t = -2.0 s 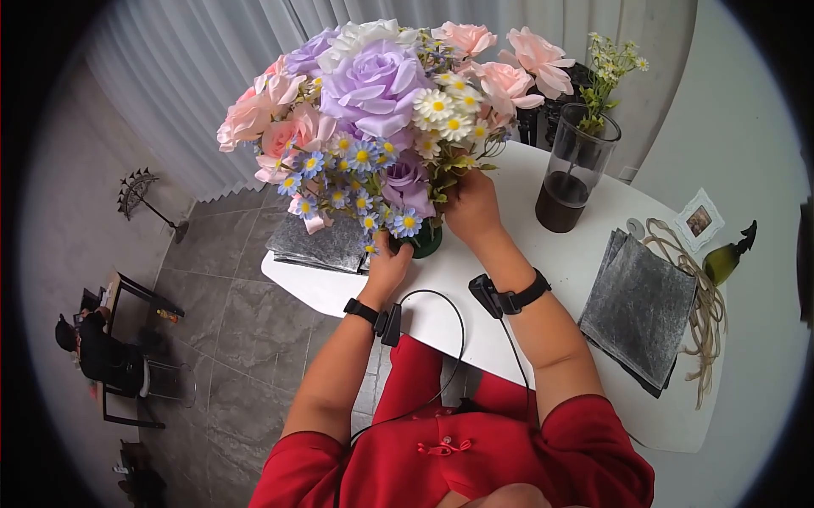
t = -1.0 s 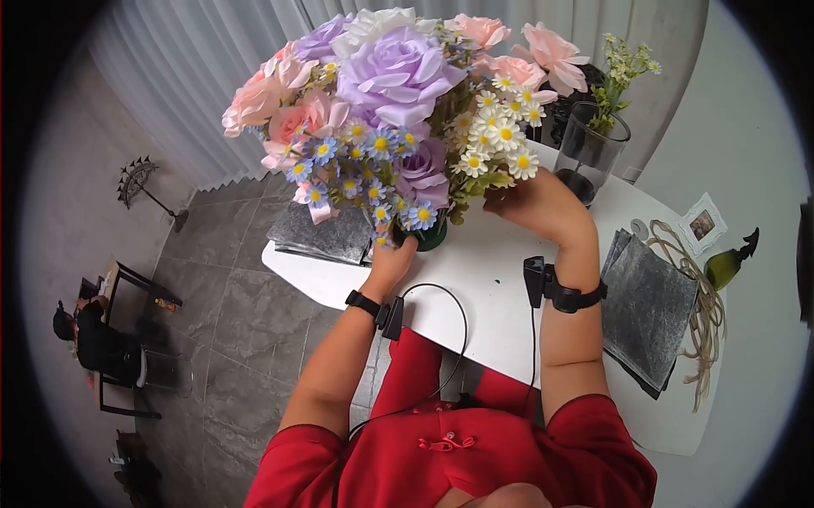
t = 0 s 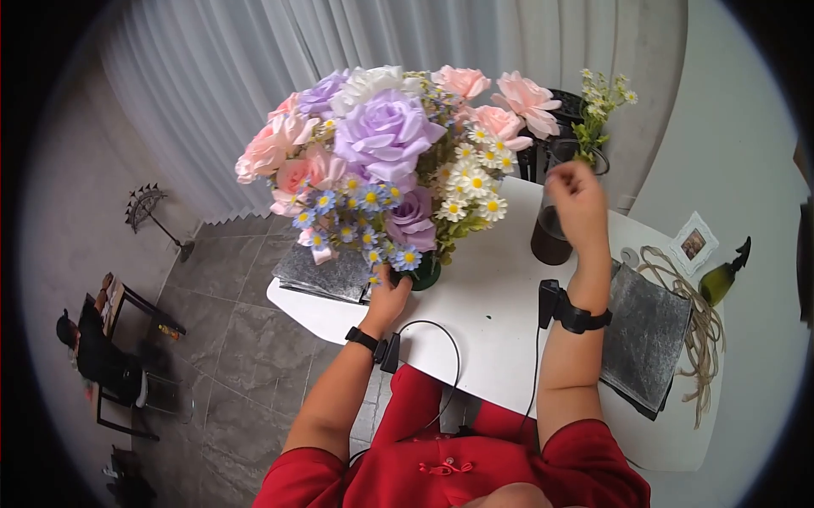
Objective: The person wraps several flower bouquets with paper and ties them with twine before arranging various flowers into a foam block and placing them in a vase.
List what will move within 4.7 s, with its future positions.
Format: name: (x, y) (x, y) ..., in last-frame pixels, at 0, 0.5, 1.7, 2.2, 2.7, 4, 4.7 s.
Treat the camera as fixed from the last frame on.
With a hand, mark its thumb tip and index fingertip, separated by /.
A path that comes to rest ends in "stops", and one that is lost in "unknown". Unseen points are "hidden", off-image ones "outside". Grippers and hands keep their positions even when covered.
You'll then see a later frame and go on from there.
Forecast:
flower arrangement in green base: (382, 168) (421, 171) (421, 170) (413, 189) (431, 179) (424, 166) (425, 169)
white daisy sprig: (600, 112) (600, 112) (600, 112) (600, 112) (600, 112) (600, 112) (662, 64)
right hand: (550, 183)/(551, 179) (452, 292)/(452, 263) (423, 257)/(427, 251) (297, 185)/(280, 163) (357, 128)/(342, 110) (610, 102)/(619, 109) (660, 77)/(651, 74)

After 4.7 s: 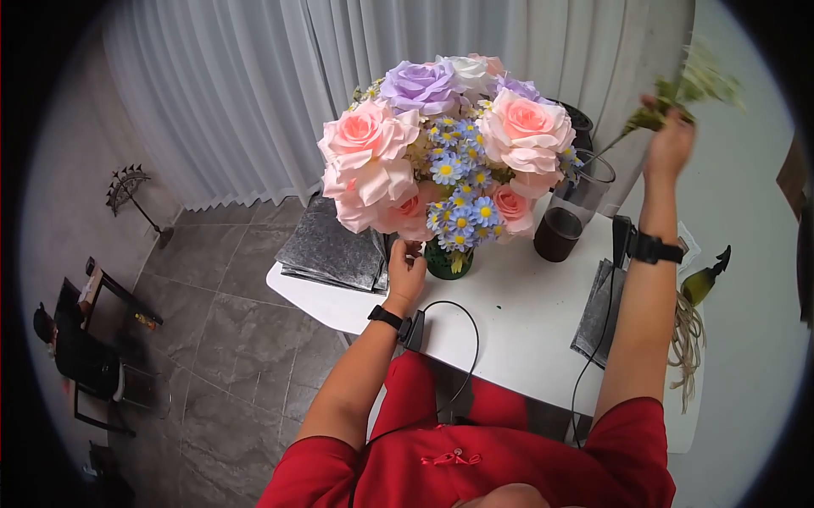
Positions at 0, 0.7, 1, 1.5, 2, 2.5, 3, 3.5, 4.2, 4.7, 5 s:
flower arrangement in green base: (445, 163) (431, 154) (428, 154) (431, 158) (430, 158) (428, 157) (416, 156) stops
white daisy sprig: (677, 99) (661, 183) (652, 175) (644, 173) (618, 166) (606, 177) (556, 177) (535, 186) (547, 176) (528, 175) (516, 182)
left hand: (420, 257)/(417, 246) (481, 263)/(458, 244) (460, 255)/(447, 243) (418, 246)/(410, 236) (449, 269)/(429, 234) (452, 262)/(426, 232) (445, 259)/(427, 230) (448, 259)/(425, 227) (447, 261)/(425, 228) (445, 261)/(433, 235) (444, 261)/(433, 235)
right hand: (672, 108)/(664, 104) (651, 194)/(636, 187) (610, 190)/(621, 172) (605, 187)/(612, 173) (583, 189)/(589, 174) (567, 216)/(572, 189) (509, 233)/(506, 211) (492, 224)/(492, 208) (496, 218)/(502, 200) (485, 228)/(498, 202) (480, 231)/(489, 209)

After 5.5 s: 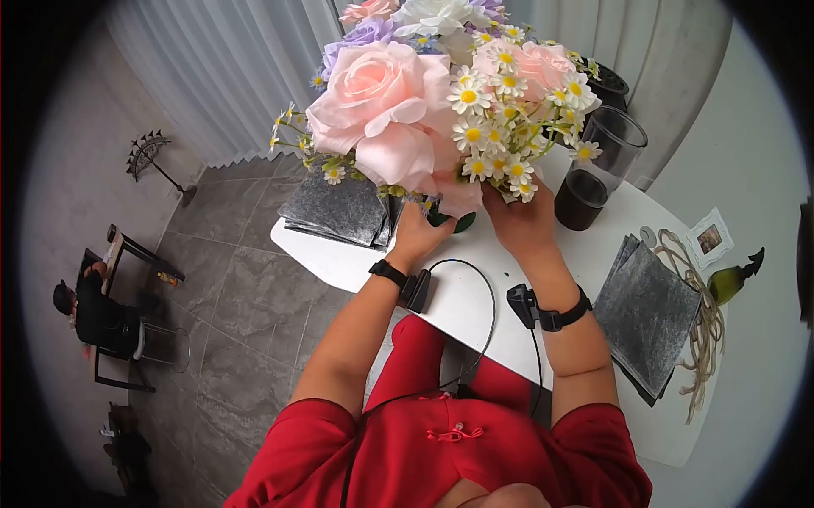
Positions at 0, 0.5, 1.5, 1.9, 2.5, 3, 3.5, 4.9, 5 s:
flower arrangement in green base: (417, 112) (420, 112) (428, 111) (428, 112) (452, 110) (459, 99) (470, 110) stops
white daisy sprig: (515, 131) (519, 131) (518, 133) (518, 135) (555, 148) (555, 148) hidden hidden hidden
left hand: (450, 219)/(443, 193) (453, 223)/(441, 181) (457, 221)/(439, 183) (459, 219)/(443, 185) (460, 226)/(438, 189) stops
right hand: (480, 186)/(490, 164) (483, 182)/(491, 158) (482, 187)/(485, 161) (482, 187)/(483, 163) (590, 156)/(581, 157) (486, 229)/(481, 214) (486, 214)/(481, 223) (489, 222)/(489, 210) (492, 218)/(492, 208)

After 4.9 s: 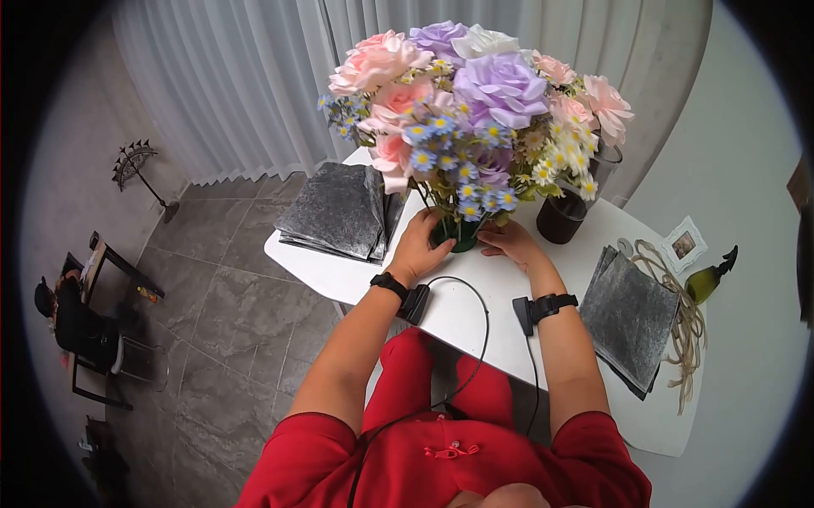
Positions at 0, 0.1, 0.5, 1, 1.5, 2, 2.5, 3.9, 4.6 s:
flower arrangement in green base: (468, 133) (465, 130) (470, 129) (471, 130) (476, 126) (481, 127) (486, 129) (472, 130) (464, 127)
white daisy sprig: (562, 159) (562, 159) (562, 159) (562, 159) (562, 159) (562, 159) (562, 159) (574, 154) (581, 128)
left hand: (450, 244)/(441, 215) (454, 244)/(444, 214) (457, 243)/(449, 218) (451, 238)/(443, 217) (448, 232)/(446, 217) (445, 228)/(446, 214) (444, 225)/(446, 214) (454, 239)/(437, 213) (457, 244)/(443, 219)
right hand: (479, 236)/(479, 226) (482, 232)/(480, 224) (484, 232)/(483, 227) (484, 233)/(483, 228) (488, 237)/(486, 227) (492, 220)/(494, 215) (483, 223)/(490, 216) (475, 208)/(479, 201) (477, 211)/(480, 194)

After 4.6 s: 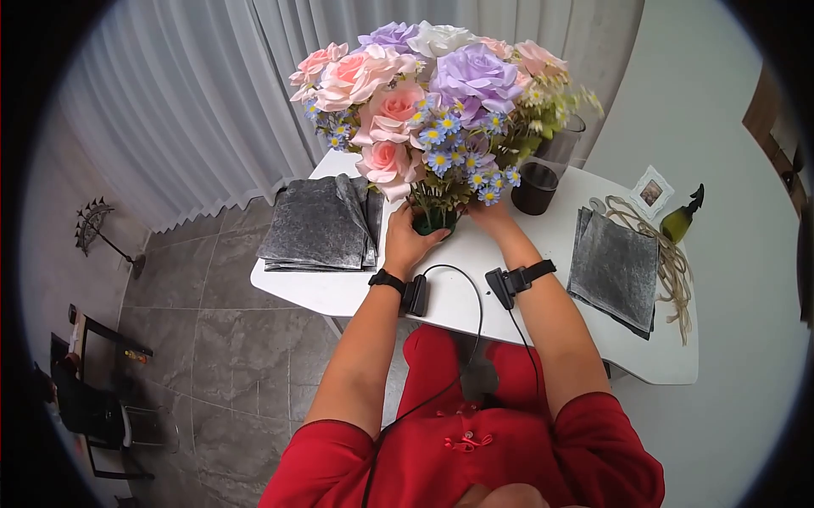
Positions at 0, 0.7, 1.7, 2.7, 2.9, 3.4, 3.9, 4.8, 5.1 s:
flower arrangement in green base: (430, 121) (424, 117) (424, 117) (404, 124) (395, 120) (401, 117) (404, 116) (400, 116) (396, 116)
white daisy sprig: (555, 108) (539, 108) (531, 111) (520, 179) (518, 120) (431, 154) (462, 138) (415, 159) (420, 158)
bunch of pink roses and daisies: hidden hidden hidden (543, 81) (543, 81) (529, 108) (547, 108) (503, 113) (516, 101)
left hand: (444, 234)/(425, 213) (443, 233)/(423, 207) (446, 234)/(423, 207) (435, 222)/(412, 202) (431, 221)/(410, 210) (433, 221)/(412, 206) (434, 223)/(415, 206) (443, 224)/(413, 202) (443, 226)/(416, 203)
right hand: (456, 200)/(455, 183) (452, 202)/(458, 178) (456, 193)/(454, 175) (471, 188)/(470, 174) (458, 189)/(467, 193) (460, 192)/(462, 182) (476, 179)/(475, 175) (467, 187)/(472, 183) (474, 181)/(477, 176)

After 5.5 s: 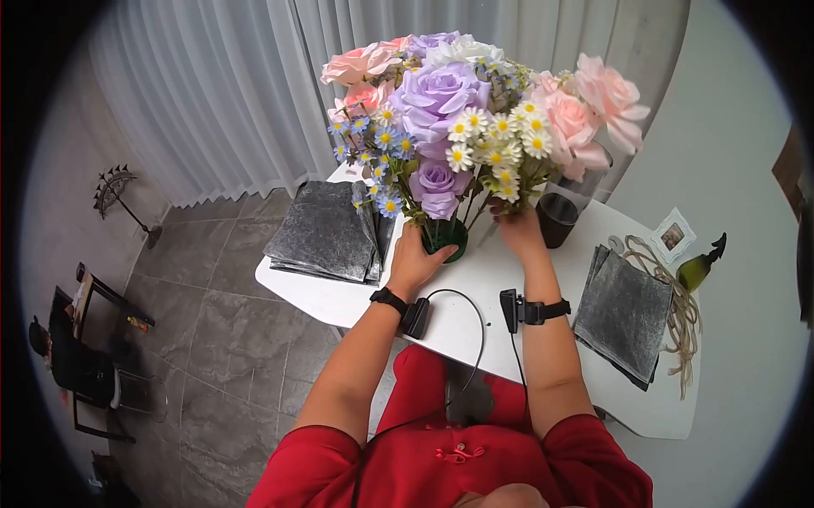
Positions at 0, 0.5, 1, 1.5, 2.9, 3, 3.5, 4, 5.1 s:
flower arrangement in green base: (417, 133) (420, 132) (422, 133) (424, 132) (437, 133) stops
white daisy sprig: (501, 146) (528, 173) hidden hidden hidden hidden hidden hidden hidden
bunch of pink roses and daisies: (560, 137) (566, 153) (602, 144) (579, 161) (682, 260) (666, 254) (644, 227) (669, 66) (637, 92)
left hand: (454, 249)/(427, 221) (454, 249)/(428, 227) (454, 249)/(428, 226) (453, 249)/(428, 225) (498, 372)/(491, 366) (518, 343)/(510, 333) (512, 305)/(515, 296) (622, 132)/(617, 116) (609, 148)/(588, 117)
right hand: (500, 206)/(495, 198) (483, 201)/(476, 201) (519, 183)/(511, 179) (491, 210)/(494, 219) (555, 310)/(534, 292) (534, 289)/(525, 279) (540, 266)/(545, 231) (673, 29)/(667, 18) (598, 117)/(600, 116)

